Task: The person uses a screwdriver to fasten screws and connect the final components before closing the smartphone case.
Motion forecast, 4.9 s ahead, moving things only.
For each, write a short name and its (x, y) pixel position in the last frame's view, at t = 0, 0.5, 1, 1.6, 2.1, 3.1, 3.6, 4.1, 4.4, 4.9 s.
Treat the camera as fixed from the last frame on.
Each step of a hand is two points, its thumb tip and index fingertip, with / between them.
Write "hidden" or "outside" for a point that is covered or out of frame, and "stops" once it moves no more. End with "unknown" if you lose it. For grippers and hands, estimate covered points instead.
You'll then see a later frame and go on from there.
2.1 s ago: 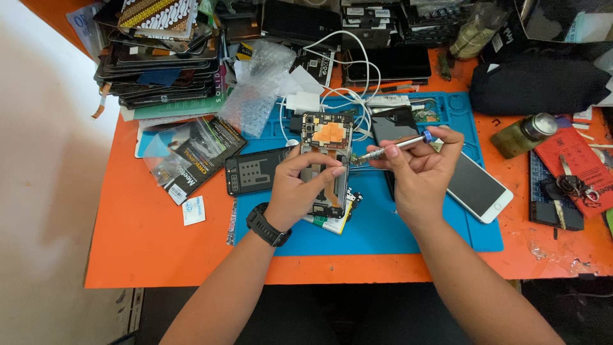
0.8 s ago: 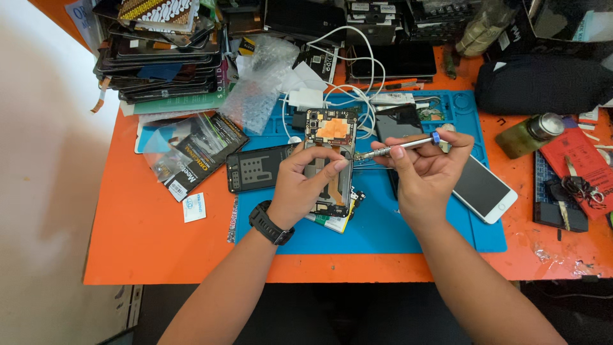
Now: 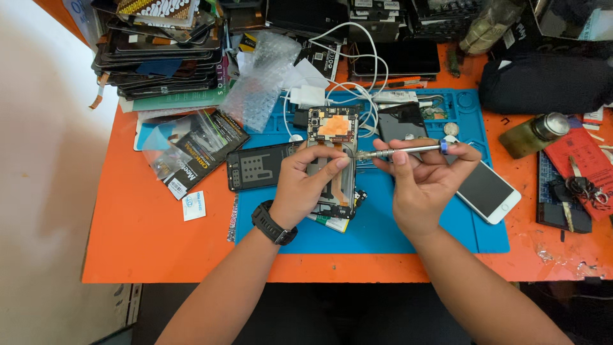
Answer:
opened smartphone with exposed circuit board: (331, 161) (330, 161) (328, 159) (329, 176) (328, 179) (330, 183) (331, 185) stops
silver screwdriver with blue cap: (402, 150) (401, 152) (404, 148) (420, 160) (392, 169) (386, 175) (385, 179) (383, 174) stops
left hand: (347, 162)/(345, 155) (347, 164)/(345, 155) (349, 164)/(326, 115) (329, 149)/(324, 132) (332, 152)/(321, 143) (334, 155)/(325, 149) (337, 155)/(328, 151) stops
right hand: (402, 154)/(444, 148) (395, 155)/(447, 147) (403, 148)/(450, 143) (412, 157)/(462, 175) (386, 171)/(430, 187) (377, 177)/(417, 197) (369, 179)/(408, 195) (364, 177)/(407, 189) (362, 173)/(400, 182) (366, 175)/(409, 183)

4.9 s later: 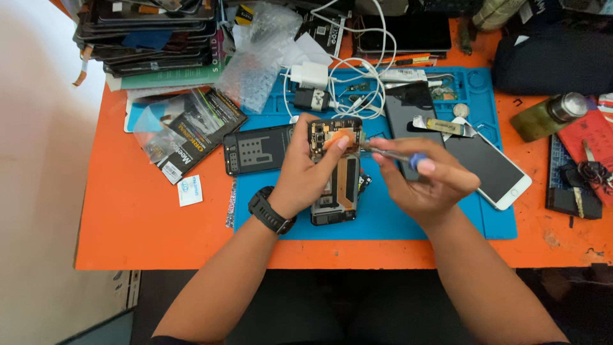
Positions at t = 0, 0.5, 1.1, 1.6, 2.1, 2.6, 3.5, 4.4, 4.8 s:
opened smartphone with exposed circuit board: (335, 171) (337, 171) (290, 138) (295, 139) (303, 147) (331, 165) (345, 173) (342, 169) (298, 142)
silver screwdriver with blue cap: (393, 154) (394, 155) (369, 152) (373, 174) (402, 144) (417, 135) (407, 138) (436, 121) (387, 145)
black plastic motherboard cover: (365, 180) (365, 180) (365, 180) (350, 174) (355, 150) (368, 153) (356, 143) (393, 153) (361, 176)
left hand: (340, 137)/(331, 134) (342, 139)/(331, 133) (282, 103)/(245, 94) (282, 108)/(260, 83) (309, 110)/(291, 91) (335, 123)/(332, 108) (323, 130)/(332, 116) (308, 134)/(334, 129) (245, 114)/(245, 103)
right hand: (374, 156)/(422, 164) (372, 153)/(419, 161) (363, 171)/(368, 166) (367, 188)/(354, 159) (385, 134)/(377, 132) (380, 145)/(389, 130) (367, 143)/(382, 133) (401, 129)/(418, 119) (365, 159)/(370, 150)

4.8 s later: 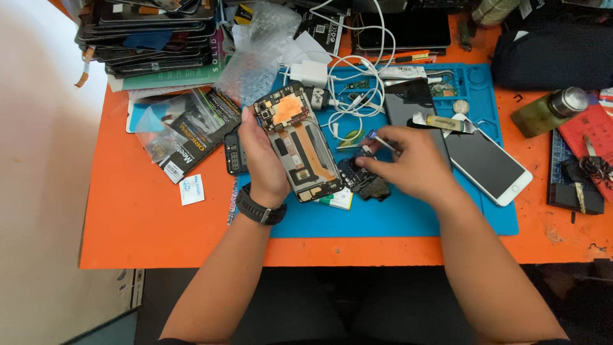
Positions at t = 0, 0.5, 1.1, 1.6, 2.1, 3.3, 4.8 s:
opened smartphone with exposed circuit board: (299, 143) (304, 145) (330, 169) (333, 170) (337, 178) (332, 170) (328, 165)
silver screwdriver with blue cap: (387, 145) (384, 195) (384, 141) (382, 156) (400, 159) (387, 151) (387, 141)
left hand: (246, 115)/(246, 104) (260, 111)/(254, 106) (344, 133)/(352, 126) (359, 152)/(361, 144) (356, 152)/(361, 153) (334, 133)/(345, 142) (335, 128)/(344, 131)
right hand: (366, 158)/(371, 149) (373, 209)/(364, 206) (364, 135)/(363, 142) (363, 141)/(361, 147) (372, 155)/(383, 131) (377, 154)/(426, 156) (374, 149)/(433, 145)

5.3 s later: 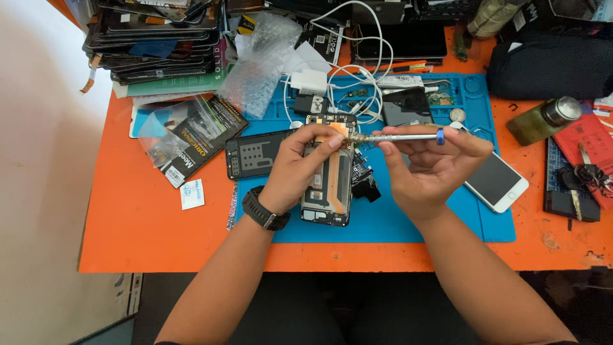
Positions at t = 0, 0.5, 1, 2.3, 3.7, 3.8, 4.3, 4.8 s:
opened smartphone with exposed circuit board: (329, 171) (336, 174) (339, 177) (339, 180) (342, 186) (343, 185) (343, 175) (327, 166)
silver screwdriver with blue cap: (397, 138) (400, 145) (392, 147) (380, 156) (376, 163) (380, 163) (433, 116) (374, 169)
left hand: (339, 140)/(344, 134) (347, 148)/(336, 108) (349, 151)/(346, 119) (350, 156)/(349, 127) (357, 163)/(357, 134) (359, 162)/(359, 134) (349, 146)/(344, 117) (329, 135)/(321, 113)
right hand: (387, 144)/(449, 131) (392, 149)/(460, 142) (383, 150)/(442, 149) (362, 158)/(400, 162) (356, 161)/(391, 166) (356, 161)/(396, 169) (411, 131)/(434, 115) (375, 173)/(369, 164)

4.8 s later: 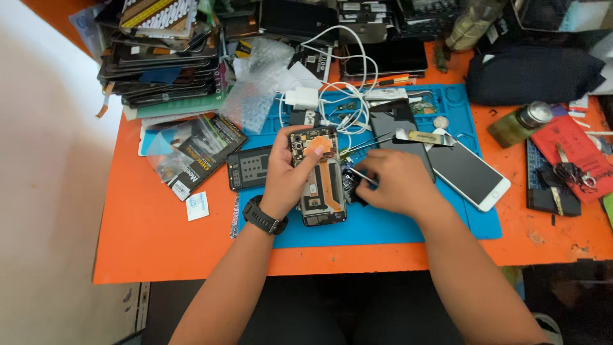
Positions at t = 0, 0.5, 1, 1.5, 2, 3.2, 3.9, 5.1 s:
opened smartphone with exposed circuit board: (319, 176) (322, 180) (322, 175) (325, 179) (321, 177) (320, 175) (325, 181) (333, 183)
left hand: (319, 148)/(312, 129) (322, 154)/(315, 133) (321, 153)/(311, 135) (323, 153)/(313, 133) (314, 150)/(305, 131) (316, 153)/(304, 133) (323, 159)/(314, 137) (341, 170)/(322, 148)
right hand: (365, 181)/(360, 173) (342, 178)/(342, 167) (347, 165)/(346, 162) (352, 164)/(349, 162) (348, 186)/(345, 167) (350, 179)/(347, 158) (349, 168)/(350, 170) (353, 161)/(359, 160)

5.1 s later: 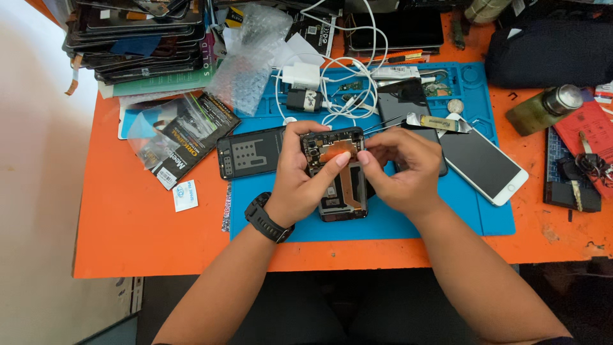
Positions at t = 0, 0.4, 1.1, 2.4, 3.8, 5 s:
opened smartphone with exposed circuit board: (337, 172) (339, 170) (340, 170) (349, 174) (299, 145) (318, 150)
left hand: (347, 159)/(327, 132) (348, 158)/(327, 133) (343, 158)/(323, 134) (360, 168)/(340, 146) (287, 127)/(252, 115) (310, 137)/(278, 129)
right hand: (361, 147)/(368, 146) (358, 150)/(366, 144) (362, 151)/(367, 145) (371, 153)/(377, 154) (354, 155)/(346, 154) (350, 170)/(341, 140)

